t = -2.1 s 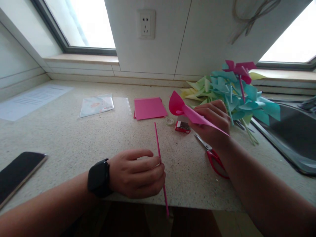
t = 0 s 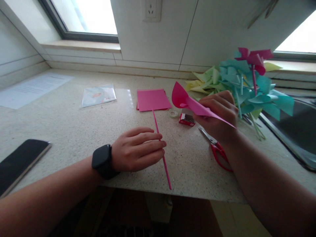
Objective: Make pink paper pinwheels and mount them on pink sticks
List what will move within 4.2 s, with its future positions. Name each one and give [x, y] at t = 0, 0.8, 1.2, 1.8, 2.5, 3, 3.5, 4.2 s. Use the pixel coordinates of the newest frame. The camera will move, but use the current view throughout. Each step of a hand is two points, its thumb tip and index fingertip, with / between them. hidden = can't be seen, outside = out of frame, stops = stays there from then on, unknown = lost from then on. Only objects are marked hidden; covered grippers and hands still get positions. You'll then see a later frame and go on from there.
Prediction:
thin pink stick: [162, 150] [162, 152] [162, 152] [162, 151] [159, 146] [161, 132] [147, 129] [143, 134]
left hand: [160, 154]/[163, 154] [161, 157]/[161, 158] [160, 158]/[161, 159] [159, 158]/[159, 161] [158, 150]/[162, 151] [156, 137]/[158, 134] [151, 119]/[151, 121] [150, 121]/[151, 119]

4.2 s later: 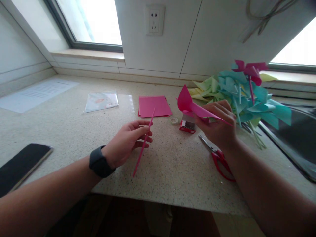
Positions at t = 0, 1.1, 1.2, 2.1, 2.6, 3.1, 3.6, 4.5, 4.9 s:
pink paper pinwheel head: [194, 108] [171, 144] [171, 143] [171, 143] [171, 143] [171, 142] stops
thin pink stick: [145, 141] [149, 131] [150, 131] [164, 137] stops
left hand: [152, 128]/[152, 126] [149, 135]/[158, 132] [150, 136]/[159, 132] [150, 146]/[163, 138] [147, 150]/[161, 139] [146, 149]/[162, 138] [150, 153]/[162, 139] [147, 151]/[161, 138] [144, 151]/[160, 139]
right hand: [196, 114]/[198, 117] [179, 142]/[181, 143] [178, 139]/[189, 140] unknown

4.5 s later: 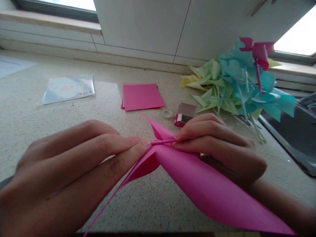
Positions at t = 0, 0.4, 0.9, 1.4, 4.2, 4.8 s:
pink paper pinwheel head: [164, 152] [164, 153] [164, 154] [164, 156] [172, 160] [164, 139]
thin pink stick: [153, 143] [153, 144] [153, 146] [153, 148] [168, 150] [130, 140]
left hand: [125, 172]/[151, 149] [120, 172]/[149, 150] [123, 193]/[151, 158] unknown
right hand: [184, 148]/[175, 157] [180, 150]/[177, 157] [180, 150]/[182, 160] [180, 153]/[183, 165] [192, 165]/[192, 165] [202, 134]/[188, 139]

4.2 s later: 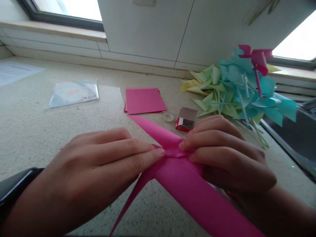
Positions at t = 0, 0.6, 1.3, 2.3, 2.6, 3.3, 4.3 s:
pink paper pinwheel head: [170, 162] [164, 142] [164, 144] [165, 148] [165, 147] [166, 151] [174, 152]
thin pink stick: [167, 153] [131, 143] [125, 148] [128, 151] [127, 152] [156, 143] [164, 147]
left hand: [140, 170]/[167, 160] [138, 156]/[152, 145] [135, 158]/[150, 148] [141, 159]/[155, 153] [141, 158]/[154, 154] [139, 161]/[155, 146] [144, 173]/[159, 155]
right hand: [189, 167]/[190, 168] [199, 139]/[186, 142] [173, 144]/[174, 143] [175, 148]/[180, 153] [176, 148]/[180, 150] [187, 166]/[171, 146] [175, 149]/[181, 149]

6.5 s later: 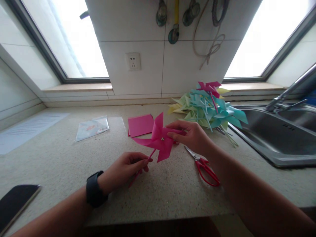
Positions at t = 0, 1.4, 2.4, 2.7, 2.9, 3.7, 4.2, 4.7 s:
pink paper pinwheel head: [162, 139] [146, 137] [155, 130] [157, 131] [157, 132] [159, 132] [216, 82] [214, 85]
thin pink stick: [146, 163] [154, 169] [164, 158] [166, 159] [166, 159] [170, 159] [222, 111] [217, 105]
left hand: [150, 160]/[151, 165] [158, 176]/[161, 169] [158, 194]/[164, 192] stops
right hand: [167, 135]/[165, 128] [159, 194]/[159, 196] [171, 182]/[173, 184] [172, 181]/[174, 183] [172, 182]/[174, 183] [175, 178]/[175, 180] [223, 121]/[221, 122] unknown

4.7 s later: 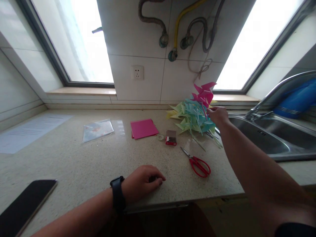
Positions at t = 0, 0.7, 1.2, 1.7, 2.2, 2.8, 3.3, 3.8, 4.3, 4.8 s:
red-handled scissors: [195, 162] [195, 162] [195, 162] [195, 162] [194, 161] [188, 147] stops
pink square paper sheet: [144, 128] [144, 128] [144, 128] [144, 128] [144, 128] [144, 128] [144, 128] [135, 141] [139, 148] hidden
left hand: [161, 182]/[165, 183] [162, 181]/[165, 183] [161, 182]/[165, 182] [161, 181]/[165, 182] [160, 180]/[165, 178] [160, 180]/[166, 178] [154, 173]/[161, 170] [154, 172]/[160, 171] [148, 168]/[153, 168] [139, 182]/[143, 182]

